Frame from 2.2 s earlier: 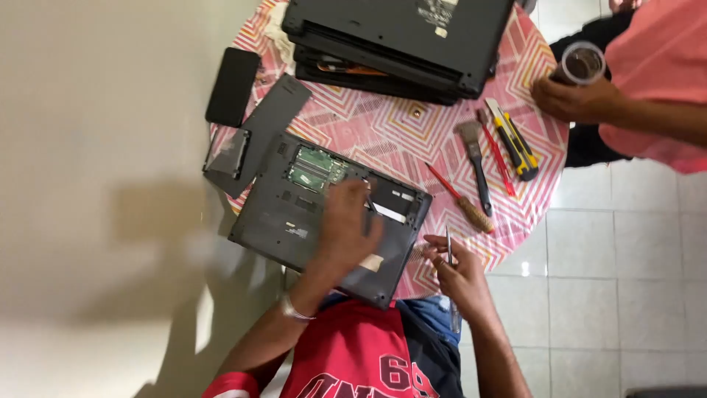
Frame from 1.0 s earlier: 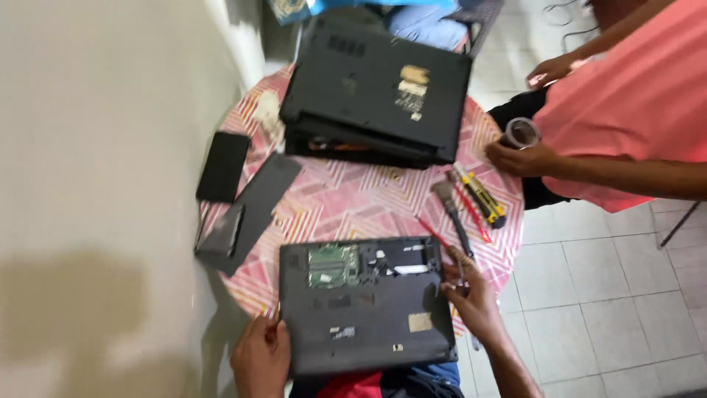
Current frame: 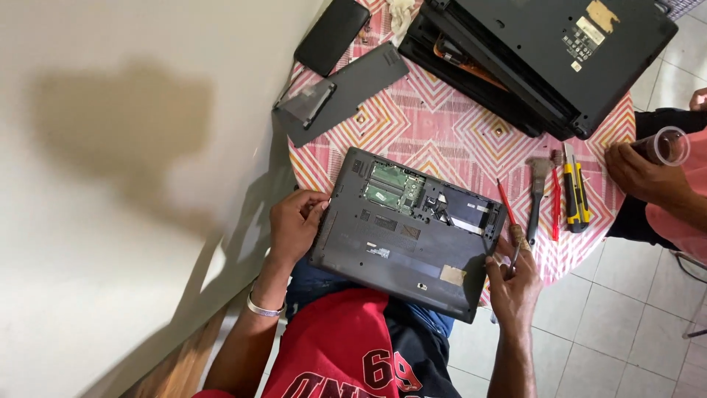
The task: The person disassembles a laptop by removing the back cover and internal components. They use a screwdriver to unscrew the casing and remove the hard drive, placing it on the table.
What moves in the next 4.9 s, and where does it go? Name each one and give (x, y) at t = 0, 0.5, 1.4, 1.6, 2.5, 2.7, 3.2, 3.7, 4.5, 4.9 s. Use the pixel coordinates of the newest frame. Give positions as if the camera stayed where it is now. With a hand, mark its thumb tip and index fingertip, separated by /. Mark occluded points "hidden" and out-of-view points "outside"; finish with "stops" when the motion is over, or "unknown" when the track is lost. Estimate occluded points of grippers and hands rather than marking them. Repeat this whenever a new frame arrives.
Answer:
dark gray laptop with exposed circuit board: (407, 234) (407, 230) (402, 229) (409, 229) (411, 220) (413, 219) (410, 215) (401, 209) (411, 224) (418, 225)
clear-handled screwdriver: (510, 265) (510, 262) (512, 261) (514, 270) (510, 259) (509, 257) (510, 257) (503, 250) (511, 263) (494, 289)
left hand: (325, 201)/(329, 196) (324, 201)/(327, 204) (317, 235)/(317, 221) (327, 220)/(324, 203) (369, 177)/(345, 143) (367, 181)/(346, 145) (358, 173)/(345, 153) (346, 168)/(348, 146) (343, 201)/(340, 165) (326, 270)/(319, 223)
right hand: (490, 256)/(500, 233) (487, 252)/(498, 234) (493, 254)/(500, 231) (502, 258)/(506, 234) (488, 243)/(503, 225) (488, 245)/(503, 226) (487, 246)/(508, 229) (476, 244)/(496, 219) (487, 252)/(511, 223) (456, 300)/(502, 250)

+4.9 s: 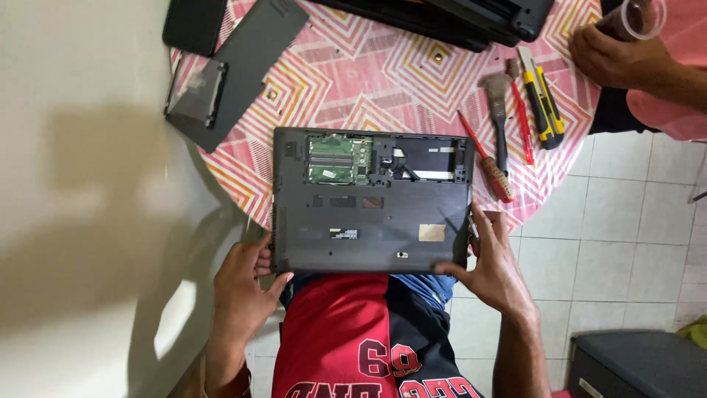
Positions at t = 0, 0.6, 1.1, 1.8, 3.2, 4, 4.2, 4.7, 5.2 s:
dark gray laptop with exposed circuit board: (371, 201) (361, 189) (368, 190) (344, 195) (336, 186) (334, 186) (334, 192) (354, 200) (354, 200)
clear-handled screwdriver: (472, 245) (474, 255) (469, 255) (484, 290) (460, 281) (462, 282) (492, 287) (470, 198) (428, 99)
left hand: (290, 278)/(266, 231) (275, 259)/(262, 215) (278, 260)/(268, 239) (254, 242)/(244, 218) (428, 278)/(464, 265) (432, 283)/(452, 266) (433, 289)/(451, 278) (468, 193)/(469, 180) (384, 45)/(392, 71)
right hand: (434, 269)/(471, 198) (438, 262)/(473, 208) (437, 266)/(461, 221) (440, 278)/(452, 251) (432, 280)/(444, 274) (440, 276)/(447, 269) (481, 274)/(468, 255) (470, 223)/(467, 199) (522, 181)/(528, 164)

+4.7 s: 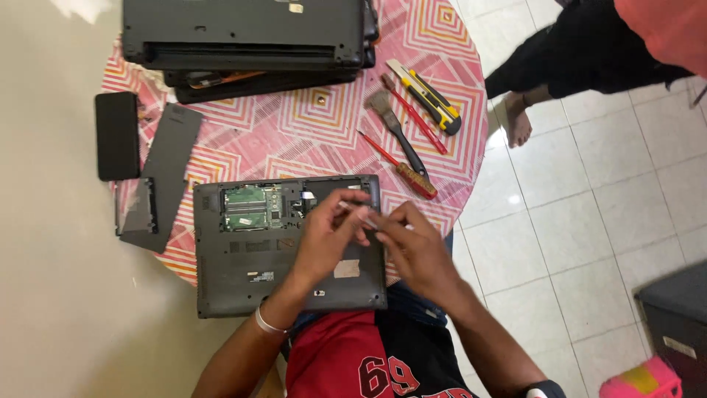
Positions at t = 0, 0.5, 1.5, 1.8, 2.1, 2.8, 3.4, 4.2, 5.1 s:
clear-handled screwdriver: (362, 216) (314, 141) (329, 136) (363, 144) (374, 125) (374, 125) (374, 125) (390, 130) (407, 124)
red screwdriver with wrapped handle: (398, 165) (396, 164) (426, 160) (439, 166) (446, 196) (436, 218) (441, 222) (448, 222) (427, 250)
left hand: (366, 210)/(368, 197) (259, 115)/(278, 130) (311, 143)/(309, 116) (362, 149)/(363, 131) (359, 163)/(362, 140) (341, 185)/(360, 170) (360, 158)/(370, 124) (401, 154)/(396, 123) (365, 216)/(361, 202)
right hand: (380, 235)/(369, 215) (418, 179)/(417, 162) (440, 181)/(441, 159) (452, 195)/(452, 171) (462, 223)/(457, 198) (445, 243)/(440, 222) (449, 247)/(447, 227) (453, 246)/(451, 224) (435, 263)/(426, 243)

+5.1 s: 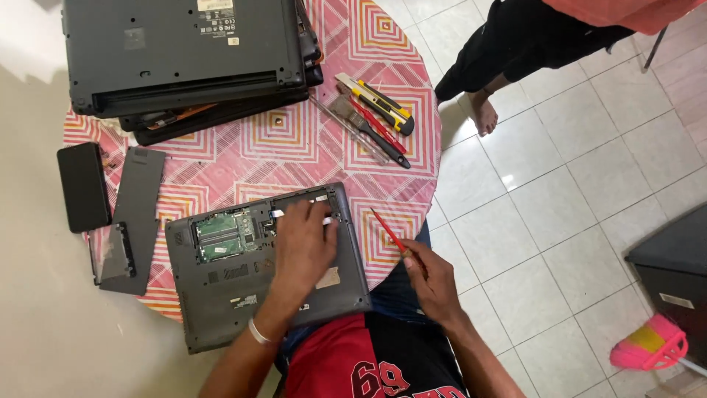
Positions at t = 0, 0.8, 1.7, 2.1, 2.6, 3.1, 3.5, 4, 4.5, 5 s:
dark gray laptop with exposed circuit board: (268, 266) (273, 270) (333, 207) (275, 268) (279, 256) (263, 287) (257, 295) (254, 300) (259, 279) (289, 274)
red screwdriver with wrapped handle: (402, 248) (401, 245) (397, 247) (405, 260) (388, 257) (363, 262) (354, 266) (345, 268) (361, 255) (381, 236)
left hand: (336, 225)/(329, 212) (364, 238)/(333, 190) (371, 217)/(350, 175) (362, 237)/(332, 203) (358, 234)/(336, 222) (342, 249)/(305, 243) (329, 267)/(282, 259) (322, 266)/(273, 257) (333, 234)/(304, 234) (205, 241)/(203, 235)
right hand: (407, 259)/(396, 241) (405, 260)/(400, 244) (416, 244)/(419, 240) (390, 273)/(390, 261) (377, 267)/(365, 252) (352, 291)/(349, 277) (341, 296)/(336, 286) (335, 304)/(331, 296) (341, 299)/(342, 274) (355, 260)/(361, 251)

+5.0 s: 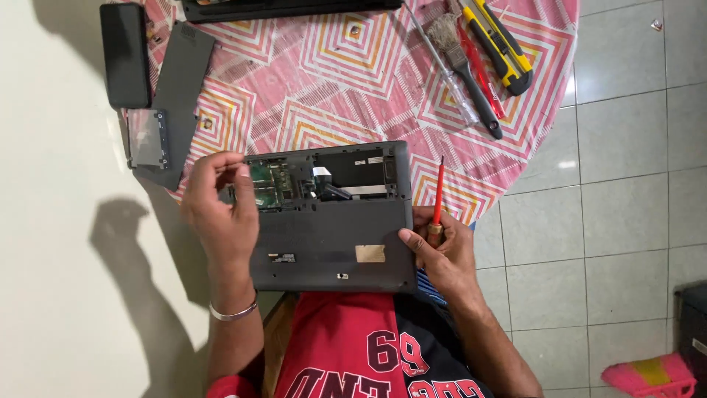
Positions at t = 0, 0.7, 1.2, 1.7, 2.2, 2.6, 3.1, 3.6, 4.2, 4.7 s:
dark gray laptop with exposed circuit board: (323, 219) (310, 201) (304, 199) (308, 197) (309, 196) (313, 197) (310, 197) (325, 199) (322, 211) (314, 210)
red screwdriver with wrapped handle: (437, 212) (429, 183) (430, 219) (448, 245) (453, 240) (453, 236) (463, 232) (452, 215) (448, 243) (447, 230)
left hand: (241, 165)/(240, 157) (302, 287)/(292, 200) (303, 283)/(306, 209) (327, 273)/(353, 230) (329, 273)/(363, 247) (341, 269)/(382, 261) (366, 272)/(384, 271) (212, 228)/(195, 208) (229, 209)/(217, 205) (285, 146)/(284, 148)
right hand: (399, 230)/(408, 221) (407, 195)/(414, 180) (401, 244)/(418, 201) (408, 268)/(430, 230) (419, 259)/(431, 242) (423, 261)/(434, 240) (425, 249)/(436, 222) (429, 254)/(438, 231) (423, 275)/(434, 252) (418, 248)/(430, 238)

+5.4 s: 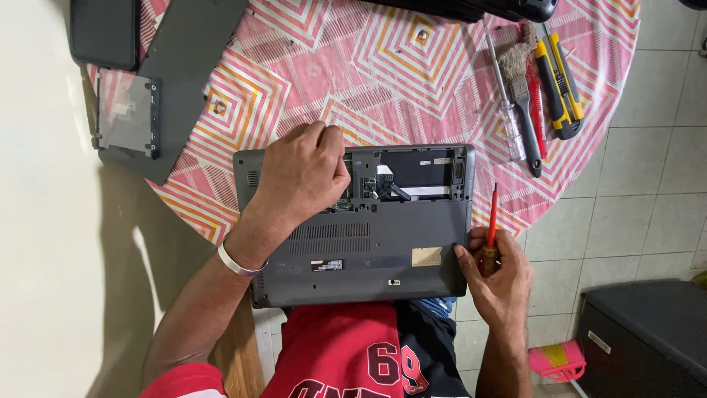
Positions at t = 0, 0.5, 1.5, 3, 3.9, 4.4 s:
dark gray laptop with exposed circuit board: (356, 224) (359, 227) (369, 227) (371, 232) (371, 231) (366, 229)
red screwdriver with wrapped handle: (490, 235) (494, 217) (509, 191) (515, 201) (505, 197) (486, 247)
left hand: (325, 154)/(327, 157) (271, 186)/(237, 157) (283, 174)/(239, 154) (277, 187)/(232, 155) (285, 225)/(245, 183) (255, 284)/(247, 265)
right hand: (459, 250)/(474, 237) (457, 227)/(475, 220) (464, 203)/(486, 195) (466, 215)/(492, 176) (467, 210)/(491, 176) (446, 262)/(475, 233)

